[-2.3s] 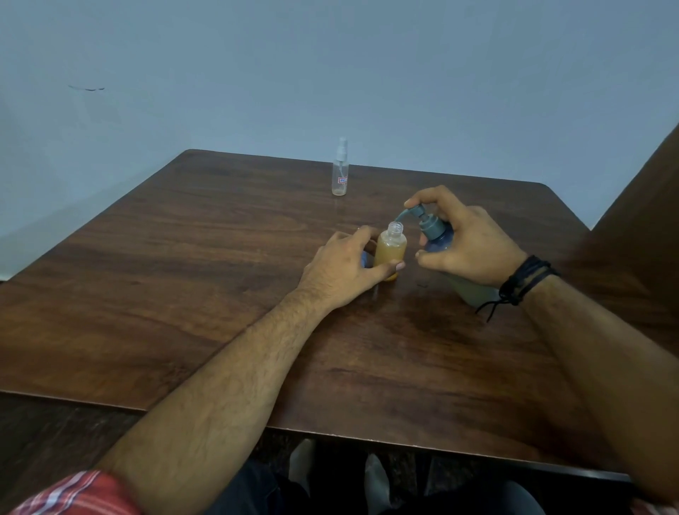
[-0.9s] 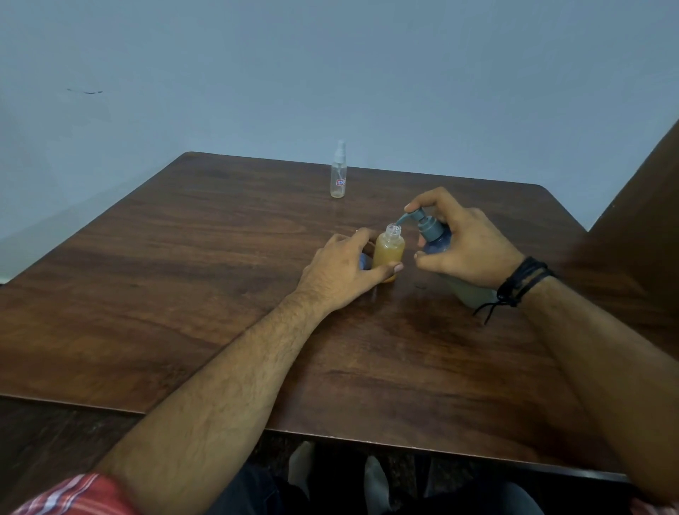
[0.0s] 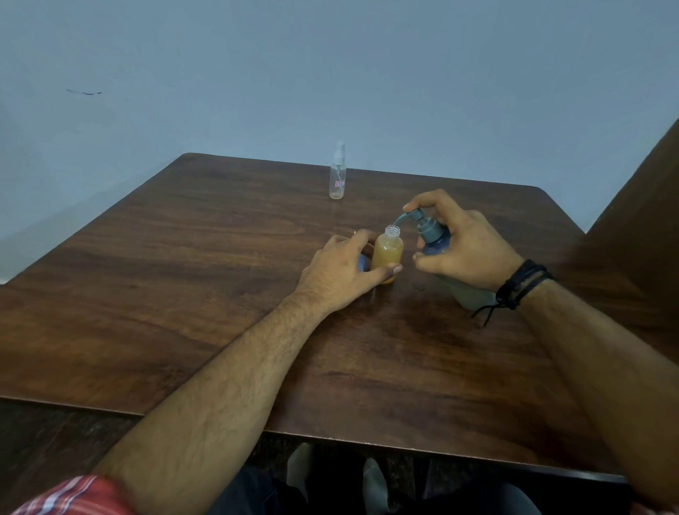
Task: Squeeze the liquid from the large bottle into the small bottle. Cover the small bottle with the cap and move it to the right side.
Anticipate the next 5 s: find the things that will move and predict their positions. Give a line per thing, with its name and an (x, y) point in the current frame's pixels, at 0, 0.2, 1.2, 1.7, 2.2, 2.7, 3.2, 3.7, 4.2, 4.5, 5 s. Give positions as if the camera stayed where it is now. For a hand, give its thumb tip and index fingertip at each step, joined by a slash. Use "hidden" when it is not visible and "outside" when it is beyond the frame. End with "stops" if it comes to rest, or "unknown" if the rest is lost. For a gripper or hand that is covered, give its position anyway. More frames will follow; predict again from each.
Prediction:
large blue pump bottle: (447, 256) (447, 257) (458, 237) (454, 230) (460, 232) stops
small bottle of yellow liquid: (387, 255) (388, 254) (387, 255) (387, 255) (387, 255) (386, 255) (376, 245) stops
blue spray cap with tube: (362, 262) (362, 262) (362, 262) (362, 262) (362, 262) (348, 268) (314, 215) (342, 172) (348, 172) (381, 200) (381, 211)
left hand: (401, 266)/(377, 240) (401, 267)/(379, 241) (400, 258)/(379, 209) (400, 261)/(393, 220) (353, 238)/(353, 227) (354, 279)/(354, 260) (320, 223)/(319, 207) (343, 176)/(349, 167) (355, 183)/(363, 178) (382, 211)/(386, 201) (398, 219)/(361, 211)
right hand: (414, 255)/(407, 208) (412, 254)/(409, 208) (428, 217)/(465, 163) (431, 211)/(466, 185) (467, 256)/(495, 224) (378, 269)/(399, 228) (364, 255)/(387, 218) (363, 258)/(385, 219) (363, 257)/(385, 217) (361, 256)/(387, 223) (360, 257)/(383, 228)

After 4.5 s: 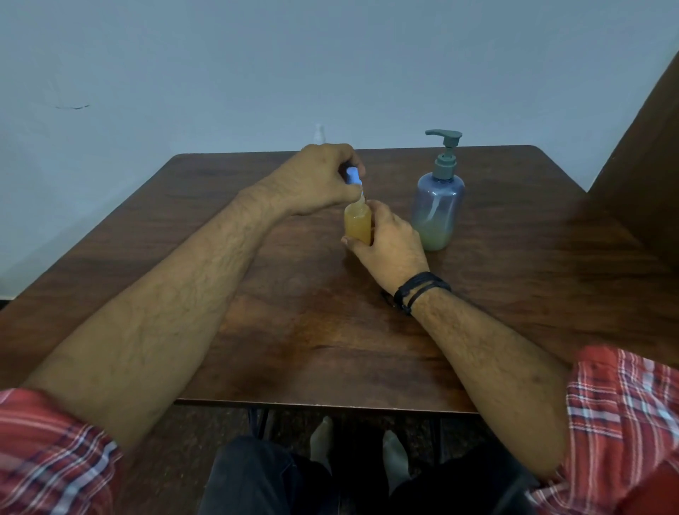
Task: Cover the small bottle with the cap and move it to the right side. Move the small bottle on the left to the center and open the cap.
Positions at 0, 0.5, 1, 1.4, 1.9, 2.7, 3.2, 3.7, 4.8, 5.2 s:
blue spray cap with tube: (353, 176) (357, 188) (359, 194) (359, 192) (357, 194) stops
small clear bottle with pink label: (317, 165) (317, 165) (317, 165) (317, 165) (317, 165) (317, 165) (317, 165) (278, 189) (303, 253) (310, 251)
white spray cap with tube: (319, 134) (319, 134) (319, 134) (319, 134) (319, 134) (319, 134) (317, 136) (275, 159) (297, 215) (308, 215)
left hand: (357, 187)/(360, 177) (375, 194)/(339, 190) (355, 201)/(362, 205) (363, 204)/(369, 192) (353, 201)/(367, 190) (315, 182)/(303, 166) (329, 159)/(315, 158) (292, 184)/(276, 188) (317, 245)/(305, 236) (304, 224)/(310, 202)
right hand: (344, 235)/(369, 199) (343, 236)/(365, 205) (344, 236)/(366, 208) (343, 235)/(366, 206) (343, 234)/(365, 201) (342, 226)/(372, 188) (345, 228)/(375, 192) (344, 223)/(382, 181) (309, 260)/(314, 232) (303, 258)/(323, 242)

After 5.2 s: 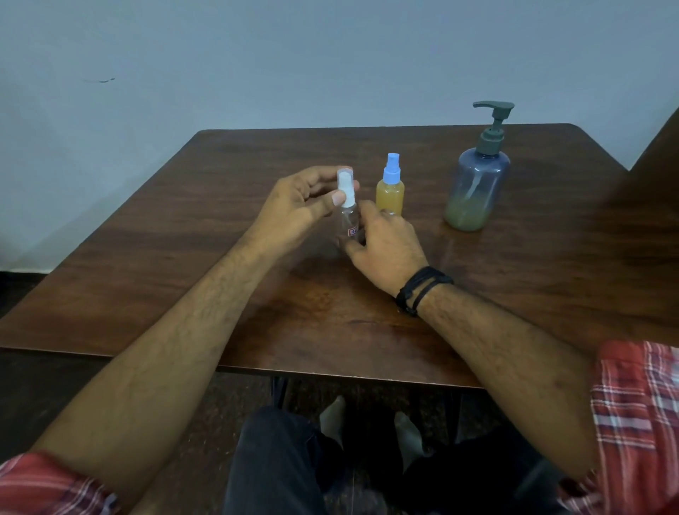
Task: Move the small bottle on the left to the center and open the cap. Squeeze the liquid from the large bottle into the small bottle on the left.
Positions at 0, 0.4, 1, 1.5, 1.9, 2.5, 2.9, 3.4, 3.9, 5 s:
large blue pump bottle: (477, 177) (477, 177) (477, 177) (477, 177) (477, 177) (477, 177) (477, 177) (475, 185) (433, 243) (424, 230)
small clear bottle with pink label: (348, 225) (349, 223) (349, 222) (350, 219) (348, 218) (350, 217) (348, 220) (353, 229) (355, 233) (361, 214)
white spray cap with tube: (346, 188) (343, 184) (344, 183) (340, 170) (253, 133) (313, 232) (314, 225) hidden hidden hidden
left hand: (340, 198)/(345, 176) (357, 196)/(354, 188) (346, 193)/(350, 187) (365, 183)/(350, 179) (283, 132)/(265, 130) (331, 227)/(308, 226) (351, 225)/(342, 204) (365, 237)/(351, 228) (367, 239)/(349, 231) (371, 220)/(362, 198)
right hand: (336, 233)/(355, 218) (346, 233)/(354, 211) (344, 232)/(356, 217) (337, 232)/(352, 212) (333, 231)/(355, 210) (343, 235)/(356, 191) (443, 170)/(488, 111) (444, 175)/(488, 96) (401, 246)/(374, 170) (388, 233)/(373, 176)

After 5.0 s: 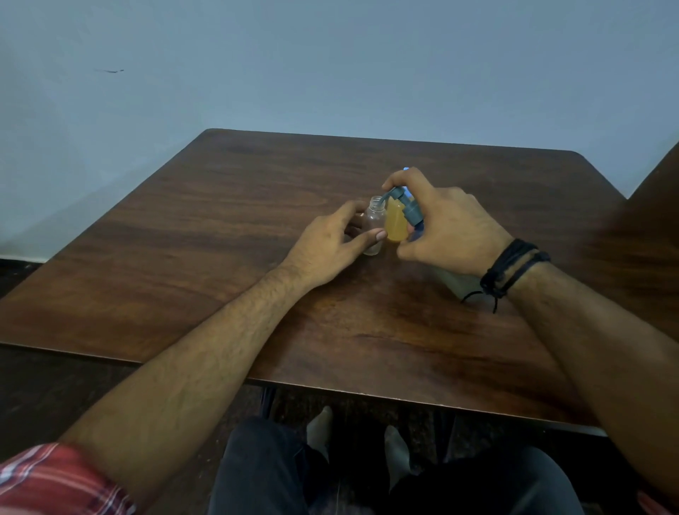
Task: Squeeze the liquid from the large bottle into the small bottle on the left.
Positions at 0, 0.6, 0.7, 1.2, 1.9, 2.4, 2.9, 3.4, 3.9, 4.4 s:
right hand: (399, 247)/(388, 189) (398, 241)/(394, 187) (397, 240)/(392, 184) (394, 240)/(391, 182) (393, 240)/(390, 184) stops

